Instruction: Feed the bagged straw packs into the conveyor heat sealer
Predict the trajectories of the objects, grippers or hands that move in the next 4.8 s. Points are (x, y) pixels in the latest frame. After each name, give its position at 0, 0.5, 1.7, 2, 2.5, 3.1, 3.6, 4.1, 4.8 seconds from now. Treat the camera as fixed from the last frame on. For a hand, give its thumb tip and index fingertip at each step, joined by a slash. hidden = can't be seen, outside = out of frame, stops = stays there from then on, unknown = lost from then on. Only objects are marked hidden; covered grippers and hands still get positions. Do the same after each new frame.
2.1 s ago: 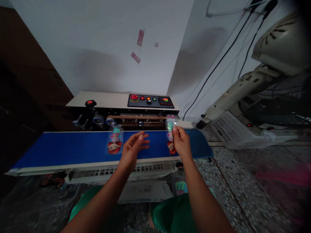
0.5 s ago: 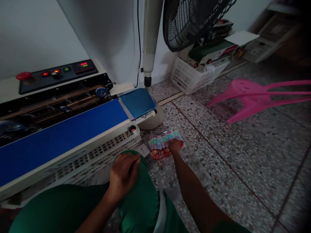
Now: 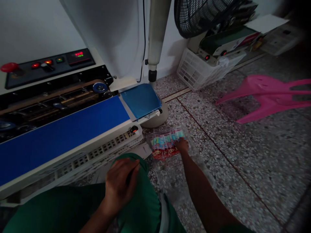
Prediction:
left hand: (137, 169)/(141, 163) (136, 170)/(141, 165) (137, 171)/(140, 165) (135, 171)/(138, 165) (136, 172)/(138, 166) (134, 171)/(137, 165) (134, 173)/(137, 167) stops
right hand: (176, 142)/(181, 139) (168, 143)/(174, 142) (164, 146)/(170, 142) (167, 145)/(171, 144) unknown

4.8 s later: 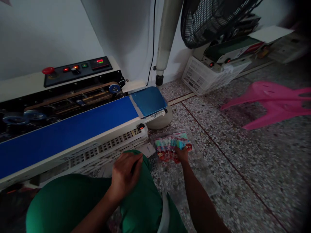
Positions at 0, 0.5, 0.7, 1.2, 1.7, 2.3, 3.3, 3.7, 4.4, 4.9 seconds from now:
bunch of bagged straw packs: (172, 149) (176, 141) (134, 133) (37, 118) (53, 118) (50, 120) (45, 116) (49, 117) (51, 119) (53, 118)
bagged straw pack with cartoon print: hidden hidden hidden hidden hidden (71, 104) (114, 98) (124, 100) (64, 120) outside
bagged straw pack with cartoon print: hidden hidden hidden hidden hidden hidden hidden hidden (72, 97) (130, 98)
left hand: (140, 162)/(144, 156) (155, 162)/(145, 134) (142, 171)/(141, 146) (52, 132)/(56, 127) (62, 127)/(60, 117) (61, 123)/(56, 113) (57, 122)/(56, 114) (61, 126)/(59, 116) (65, 125)/(63, 115) (66, 125)/(63, 117)
right hand: (176, 147)/(179, 147) (173, 142)/(176, 139) (129, 146)/(133, 134) unknown

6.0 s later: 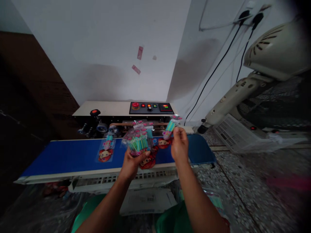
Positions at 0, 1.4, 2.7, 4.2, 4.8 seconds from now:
bunch of bagged straw packs: (141, 143) (141, 145) (152, 152) (139, 144) (134, 144)
bagged straw pack with cartoon print: (167, 134) (107, 147) hidden hidden hidden
bagged straw pack with cartoon print: hidden (183, 141) (94, 149) hidden hidden
bagged straw pack with cartoon print: hidden hidden (167, 132) hidden (80, 151)
left hand: (149, 152)/(144, 143) (150, 154)/(144, 146) (159, 153)/(155, 148) (144, 144)/(139, 141) (133, 139)/(132, 134)
right hand: (177, 129)/(174, 131) (187, 136)/(186, 137) (174, 131)/(167, 134) (147, 150)/(145, 142) (149, 146)/(149, 141)

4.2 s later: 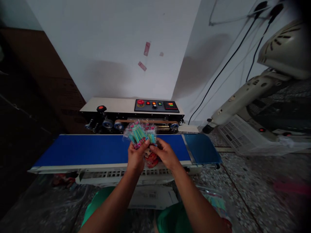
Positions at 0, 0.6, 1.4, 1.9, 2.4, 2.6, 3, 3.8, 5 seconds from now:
bunch of bagged straw packs: (143, 140) (139, 140) (148, 140) (152, 141) (154, 143) (152, 143) (151, 143) (153, 143) (151, 145)
bagged straw pack with cartoon print: hidden hidden hidden hidden (175, 137) (188, 140) (187, 136) (133, 143) hidden
left hand: (149, 141)/(144, 138) (138, 135)/(137, 130) (152, 146)/(146, 136) (157, 148)/(154, 140) (158, 148)/(156, 143) (157, 148)/(154, 144) (155, 149)/(153, 145) (158, 149)/(156, 142) (156, 151)/(155, 145)
right hand: (151, 147)/(149, 139) (154, 143)/(153, 138) (160, 138)/(153, 135) (168, 135)/(165, 134) (183, 132)/(178, 137) (190, 134)/(187, 138) (190, 135)/(190, 137) (168, 134)/(164, 131) (166, 130)/(162, 130)

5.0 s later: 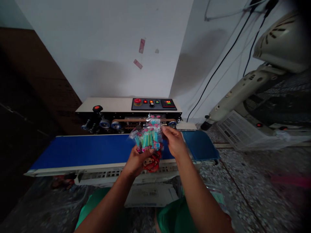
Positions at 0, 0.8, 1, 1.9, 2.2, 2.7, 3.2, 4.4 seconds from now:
bunch of bagged straw packs: (149, 144) (149, 144) (147, 143) (146, 142) (146, 143) (146, 142) (144, 146) (143, 147)
bagged straw pack with cartoon print: (155, 128) (174, 137) (165, 142) (165, 142) (165, 142) hidden hidden hidden
bagged straw pack with cartoon print: hidden hidden hidden (167, 137) (184, 139) (160, 146) (160, 146) hidden
bagged straw pack with cartoon print: hidden hidden hidden hidden hidden hidden (182, 136) (113, 142)
right hand: (163, 128)/(159, 128) (180, 129)/(180, 131) (168, 127)/(166, 129) (179, 128)/(174, 131) (190, 129)/(188, 131) (162, 128)/(158, 130) (187, 126)/(185, 128) (192, 130)/(191, 131)

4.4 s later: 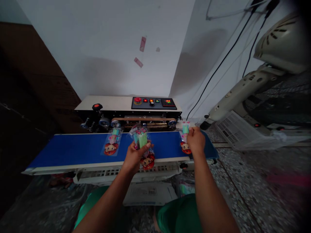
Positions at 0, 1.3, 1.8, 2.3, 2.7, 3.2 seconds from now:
bagged straw pack with cartoon print: (185, 137) (95, 143) (95, 143) hidden hidden hidden
bagged straw pack with cartoon print: hidden (158, 140) (184, 139) (153, 140) (120, 142) (120, 142)
bagged straw pack with cartoon print: hidden hidden hidden (146, 140) (181, 138) (170, 139)
right hand: (191, 129)/(191, 130) (165, 130)/(160, 133) (188, 131)/(187, 133) (153, 137)/(151, 138) (186, 127)/(184, 128) (176, 125)/(175, 126)

